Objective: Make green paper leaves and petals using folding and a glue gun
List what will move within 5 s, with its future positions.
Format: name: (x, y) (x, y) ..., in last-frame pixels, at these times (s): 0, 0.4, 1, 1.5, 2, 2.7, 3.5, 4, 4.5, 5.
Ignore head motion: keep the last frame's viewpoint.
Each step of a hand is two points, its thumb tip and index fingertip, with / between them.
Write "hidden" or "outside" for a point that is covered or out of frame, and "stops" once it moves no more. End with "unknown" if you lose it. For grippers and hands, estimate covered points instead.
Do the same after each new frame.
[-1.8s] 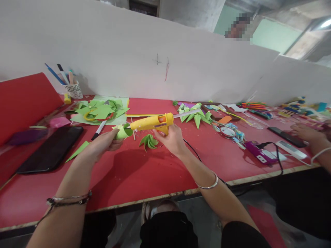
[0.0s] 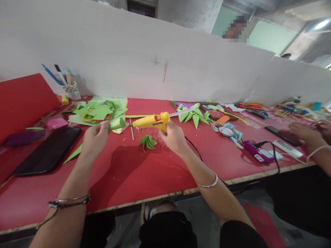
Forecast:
yellow hot glue gun: (155, 121) (165, 118) (164, 123) stops
green folded paper leaf cluster: (147, 141) (147, 141) (147, 141) (147, 141) (147, 141) (147, 144) (144, 151) (144, 151) (144, 149) (146, 146)
right hand: (161, 129)/(161, 121) (168, 125)/(170, 120) (167, 133)/(172, 129) (161, 141)/(169, 143) (145, 148)/(144, 136) (147, 148)/(146, 144) (144, 146)/(142, 148) (145, 146)/(139, 148) (144, 157)/(138, 150) (148, 150)/(141, 147)

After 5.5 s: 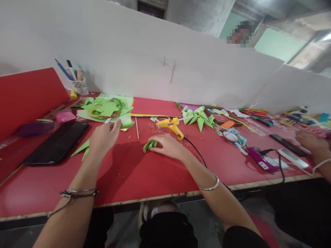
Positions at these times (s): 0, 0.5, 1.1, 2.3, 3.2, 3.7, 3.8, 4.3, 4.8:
light green paper cone: (126, 122) (126, 122) (127, 123) (127, 123) (131, 125) (137, 130) (138, 130) (145, 133) (146, 134)
green folded paper leaf cluster: (150, 145) (150, 145) (150, 146) (150, 146) (152, 142) (154, 137) (155, 134) (160, 127) (158, 128)
left hand: (119, 122)/(118, 134) (119, 122)/(118, 134) (119, 122)/(118, 133) (120, 122)/(117, 135) (124, 122)/(118, 135) (133, 127)/(124, 139) (133, 127)/(124, 139) (142, 136)/(141, 145) (145, 140)/(147, 137)
right hand: (151, 149)/(147, 142) (151, 148)/(147, 144) (149, 149)/(144, 145) (148, 150)/(144, 147) (150, 145)/(146, 142) (152, 140)/(148, 136) (153, 137)/(151, 132) (160, 128)/(161, 124) (157, 131)/(159, 127)

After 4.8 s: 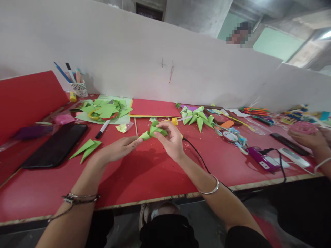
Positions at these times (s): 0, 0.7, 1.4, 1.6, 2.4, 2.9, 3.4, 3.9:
light green paper cone: (145, 136) (144, 138) (142, 139) (142, 140) (140, 141) stops
green folded paper leaf cluster: (156, 130) (154, 133) (152, 137) (152, 138) (152, 140) stops
left hand: (143, 141)/(146, 138) (144, 144)/(146, 142) (144, 143)/(146, 138) (145, 144)/(149, 140) (146, 147)/(142, 146) (146, 149)/(145, 145) (145, 148)/(147, 142) (145, 149)/(146, 146)
right hand: (156, 132)/(157, 128) (153, 135)/(153, 132) (152, 138)/(149, 130) (151, 138)/(147, 134) (150, 140)/(146, 137) (149, 142)/(147, 138) (148, 145)/(145, 134) (151, 140)/(147, 138)

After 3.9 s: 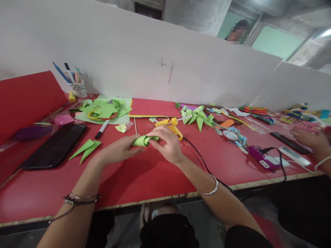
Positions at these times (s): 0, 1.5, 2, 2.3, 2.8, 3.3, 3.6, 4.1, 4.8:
green folded paper leaf cluster: (150, 140) (142, 140) (141, 142) (142, 143) (142, 144) (143, 143) (143, 143) (146, 139) (148, 131)
left hand: (145, 148)/(146, 146) (135, 145)/(132, 146) (134, 146)/(132, 147) (135, 147)/(134, 149) (136, 149)/(137, 150) (138, 150)/(138, 153) (139, 150)/(138, 153) (140, 144)/(141, 144) (144, 143)/(141, 143)
right hand: (150, 140)/(147, 137) (149, 141)/(145, 140) (147, 143)/(144, 142) (146, 144)/(145, 145) (146, 144)/(144, 144) (145, 148)/(140, 139) (144, 148)/(140, 140) (148, 142)/(143, 134) (151, 137)/(150, 139)

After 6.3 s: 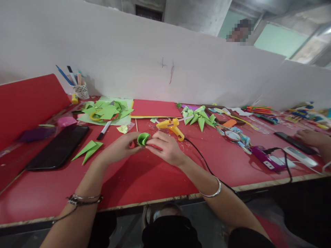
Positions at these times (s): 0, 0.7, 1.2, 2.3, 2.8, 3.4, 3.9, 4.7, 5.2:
light green paper cone: (141, 141) (140, 146) (137, 147) (140, 144) (144, 140) (146, 139) (145, 141) (144, 147) (144, 149)
green folded paper leaf cluster: (145, 138) (142, 144) (140, 146) (143, 142) (146, 137) (148, 137) (147, 139) stops
left hand: (145, 146)/(145, 146) (139, 151)/(145, 148) (141, 156)/(142, 153) (142, 149)/(144, 148) (146, 145)/(145, 135) (145, 142)/(143, 142) (142, 140)/(146, 138) (142, 139)/(145, 140) (145, 142)/(144, 142)

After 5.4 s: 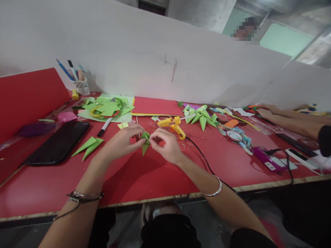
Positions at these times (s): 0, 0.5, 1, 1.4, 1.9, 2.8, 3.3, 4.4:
light green paper cone: (145, 146) (144, 146) (145, 146) (146, 146) (145, 146) (150, 138) (151, 137) (157, 136)
green folded paper leaf cluster: (146, 136) (145, 137) (147, 135) (147, 135) (147, 135) (147, 130) (148, 128) (152, 128)
left hand: (145, 139)/(146, 139) (143, 139)/(144, 140) (145, 141)/(144, 141) (145, 144)/(145, 143) (146, 143)/(145, 148) (145, 140)/(144, 140) (144, 134)/(144, 134) (149, 135)/(149, 138)
right hand: (151, 141)/(150, 143) (151, 141)/(149, 143) (152, 140)/(151, 142) (152, 140)/(151, 143) (152, 141)/(150, 141) (145, 146)/(145, 140) (147, 143)/(146, 139) (149, 139)/(150, 131)

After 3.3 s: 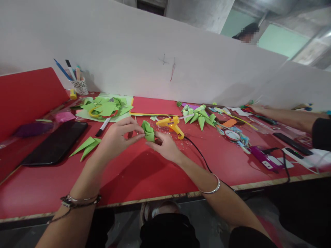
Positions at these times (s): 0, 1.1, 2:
light green paper cone: (149, 136) (155, 136) (157, 134)
left hand: (143, 134)/(143, 134) (148, 135)/(147, 138) (150, 133)/(150, 132)
right hand: (145, 143)/(145, 139) (148, 139)/(149, 130) (150, 137)/(150, 128)

